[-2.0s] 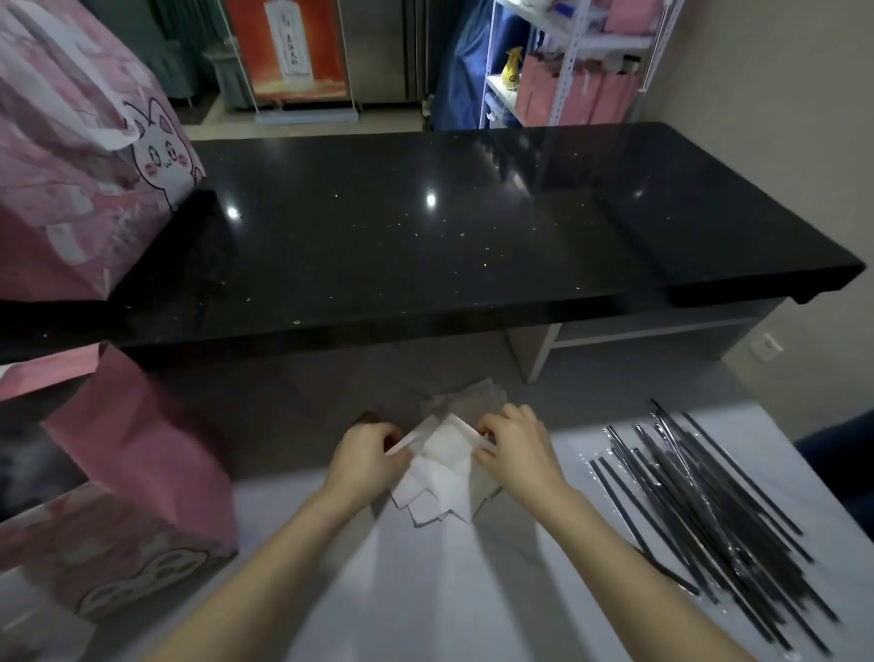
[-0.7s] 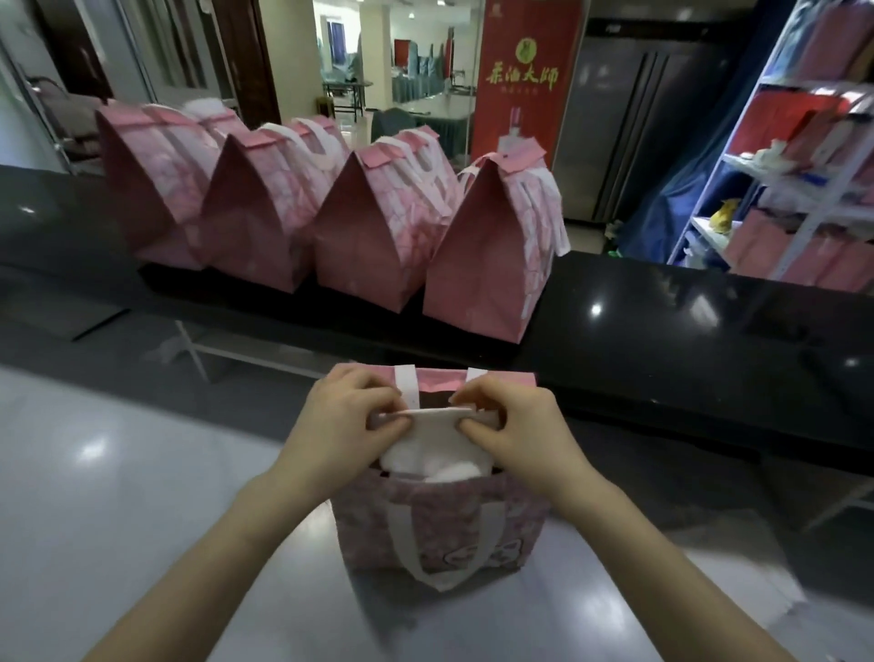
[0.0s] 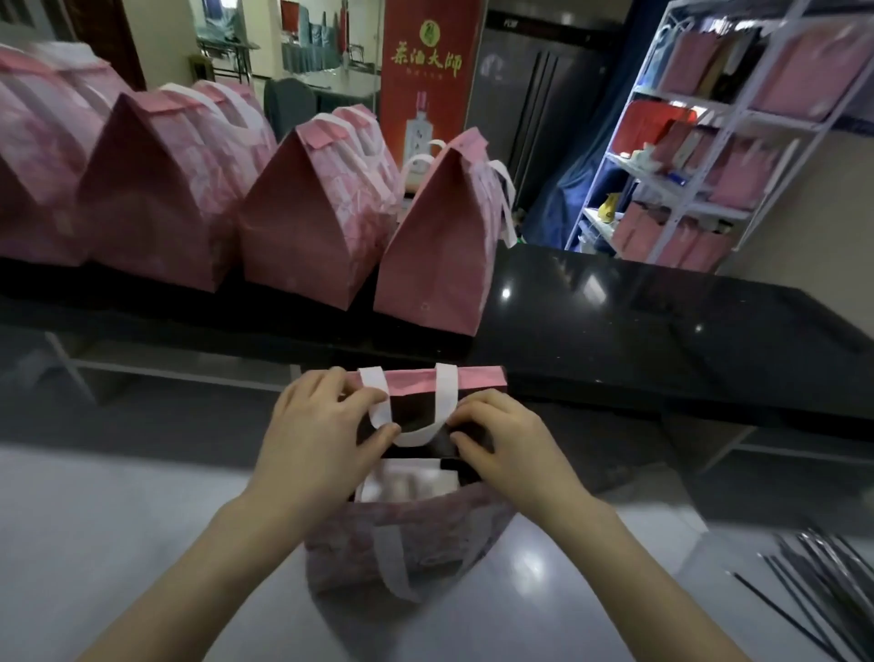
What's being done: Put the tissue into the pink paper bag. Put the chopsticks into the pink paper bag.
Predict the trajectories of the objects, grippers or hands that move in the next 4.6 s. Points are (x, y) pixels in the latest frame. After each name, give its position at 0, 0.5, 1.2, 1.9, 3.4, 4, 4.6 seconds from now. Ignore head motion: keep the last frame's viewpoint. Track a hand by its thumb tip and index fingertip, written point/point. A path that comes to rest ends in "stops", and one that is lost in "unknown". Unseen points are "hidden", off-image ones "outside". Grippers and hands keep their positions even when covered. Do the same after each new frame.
black wrapped chopsticks: hidden hidden outside (815, 596) hidden hidden hidden
pink paper bag with white handles: (407, 508) (407, 508) (407, 508) (407, 508) (407, 508) (414, 471) (410, 484)
left hand: (394, 432)/(381, 401) (743, 539)/(734, 526) (818, 627)/(810, 616) (750, 582)/(767, 579) (361, 504)/(354, 435) (360, 431)/(351, 363) (342, 425)/(350, 399)
right hand: (455, 435)/(448, 423) (770, 580)/(760, 552) outside (862, 633)/(852, 616) (455, 454)/(444, 429) (460, 372)/(441, 357) (475, 460)/(453, 390)

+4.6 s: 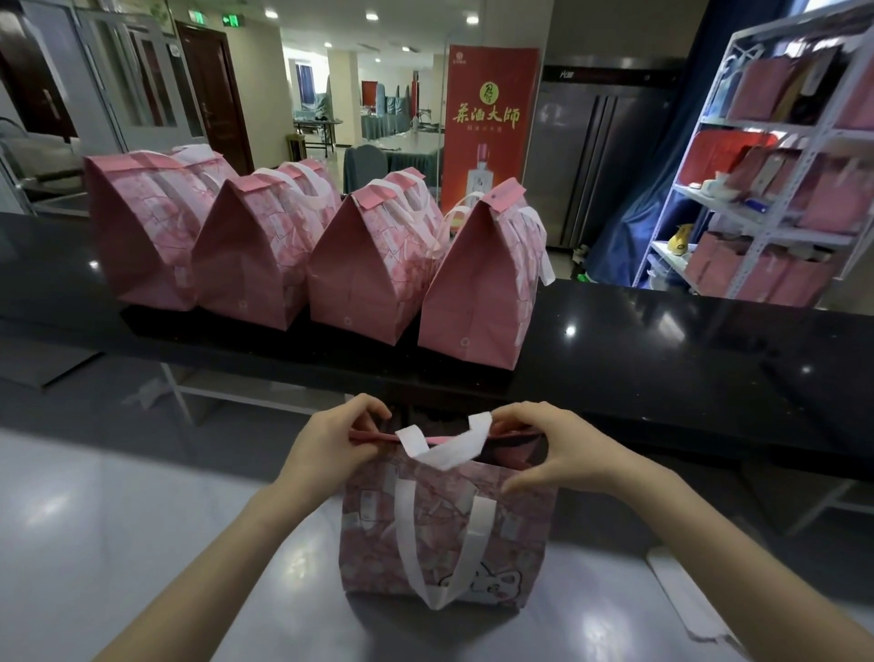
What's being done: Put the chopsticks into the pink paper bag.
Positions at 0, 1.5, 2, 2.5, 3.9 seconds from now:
pink paper bag with white handles: (448, 516) (447, 532) (446, 536) (445, 533) (367, 516)
left hand: (381, 451)/(387, 426) (427, 471)/(431, 456) (448, 460)/(449, 458) (357, 481)/(357, 475) (298, 625)/(267, 538)
right hand: (499, 490)/(480, 421) (470, 470)/(462, 457) (452, 465)/(453, 463) (523, 475)/(515, 469) (361, 560)/(380, 518)

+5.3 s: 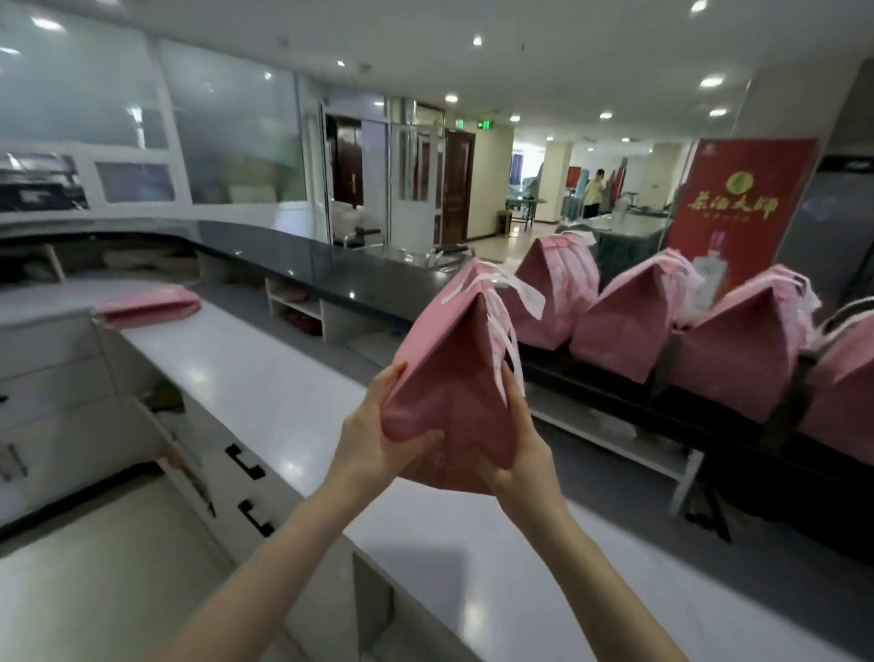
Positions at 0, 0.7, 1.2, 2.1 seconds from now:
pink paper bag with white handles: (455, 382) (384, 303) (428, 268) (465, 273)
left hand: (443, 434)/(406, 360) (374, 334)/(358, 290) (413, 290)/(411, 260) (449, 296)/(455, 275)
right hand: (466, 449)/(501, 364) (394, 345)/(413, 286) (427, 300)/(452, 255) (468, 309)/(479, 269)

